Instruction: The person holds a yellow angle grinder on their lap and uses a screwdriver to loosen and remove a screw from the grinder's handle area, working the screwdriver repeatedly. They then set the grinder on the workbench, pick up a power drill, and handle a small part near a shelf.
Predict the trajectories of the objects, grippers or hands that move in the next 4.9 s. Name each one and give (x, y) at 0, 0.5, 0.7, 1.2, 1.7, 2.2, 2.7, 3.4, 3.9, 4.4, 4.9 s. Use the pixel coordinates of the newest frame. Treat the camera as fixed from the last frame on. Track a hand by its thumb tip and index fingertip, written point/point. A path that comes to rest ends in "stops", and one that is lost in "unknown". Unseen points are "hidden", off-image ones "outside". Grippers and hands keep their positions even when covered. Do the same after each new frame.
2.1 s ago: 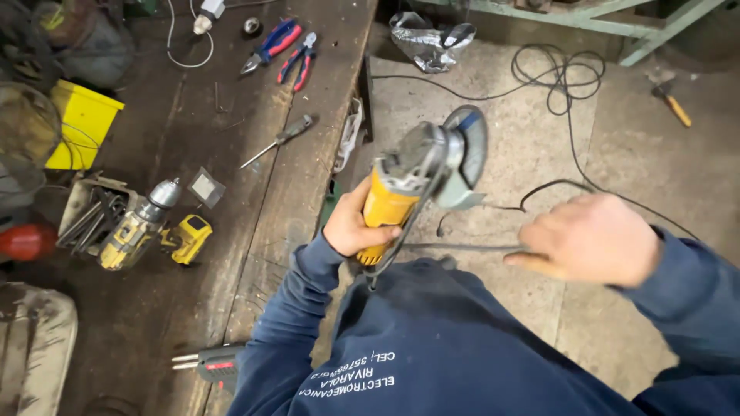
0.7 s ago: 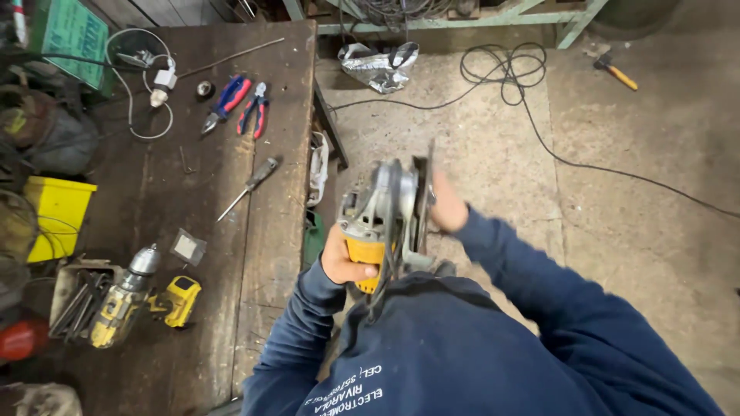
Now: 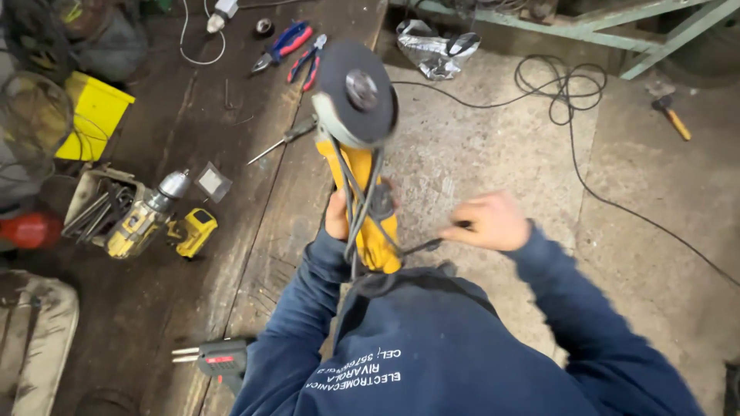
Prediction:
yellow angle grinder with cord: (356, 168) (408, 209) (393, 220) (397, 206) (344, 153) (325, 166) (283, 197) (255, 209) (275, 207) (254, 205) (246, 195)
left hand: (338, 191)/(377, 176) (392, 250)/(390, 201) (381, 260)/(385, 207) (386, 248)/(400, 200) (370, 179)/(346, 148) (336, 177)/(327, 164) (303, 216)/(266, 200) (269, 242)/(233, 216) (274, 253)/(244, 237) (281, 262)/(231, 243) (266, 266)/(219, 238)
right hand: (444, 235)/(464, 227) (473, 200)/(491, 160) (451, 158)/(458, 141) (428, 190)/(415, 180) (411, 231)/(394, 245) (389, 237)/(394, 220) (323, 276)/(306, 259) (319, 221)/(325, 219) (293, 187)/(291, 181) (276, 182)/(268, 171) (303, 212)/(301, 202)

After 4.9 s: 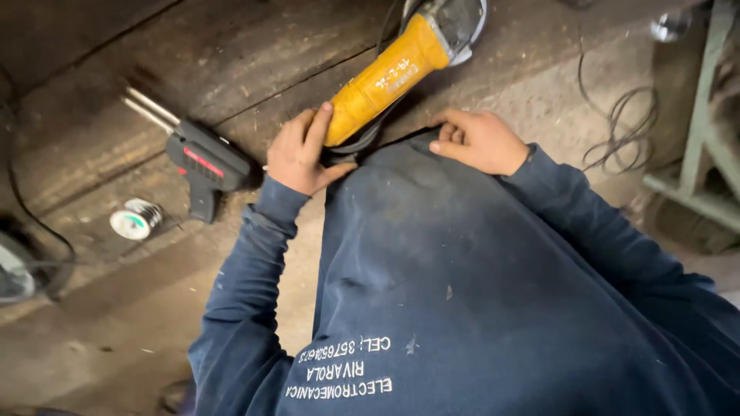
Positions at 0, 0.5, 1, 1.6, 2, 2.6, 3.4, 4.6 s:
yellow angle grinder with cord: (395, 72) (399, 77) (390, 75) (373, 58) (375, 51) (378, 38) (379, 32) outside
left hand: (348, 169)/(328, 104) (363, 174)/(348, 117) (367, 187)/(376, 154) (366, 166)/(375, 146) (443, 141)/(427, 103) (445, 85)/(492, 47) (399, 73)/(408, 9) outside
right hand: (435, 150)/(434, 126) (386, 132)/(384, 96) (396, 97)/(393, 75) (396, 108)/(417, 44) unknown

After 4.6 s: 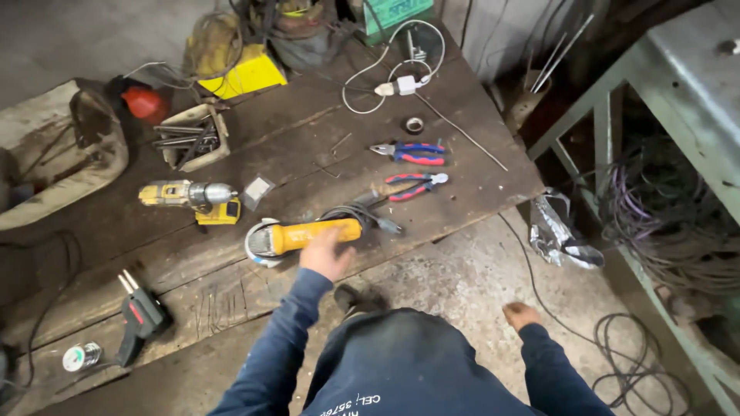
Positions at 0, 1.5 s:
left hand: (353, 254)/(348, 227) (446, 237)/(435, 228)
right hand: (502, 305)/(506, 305) outside

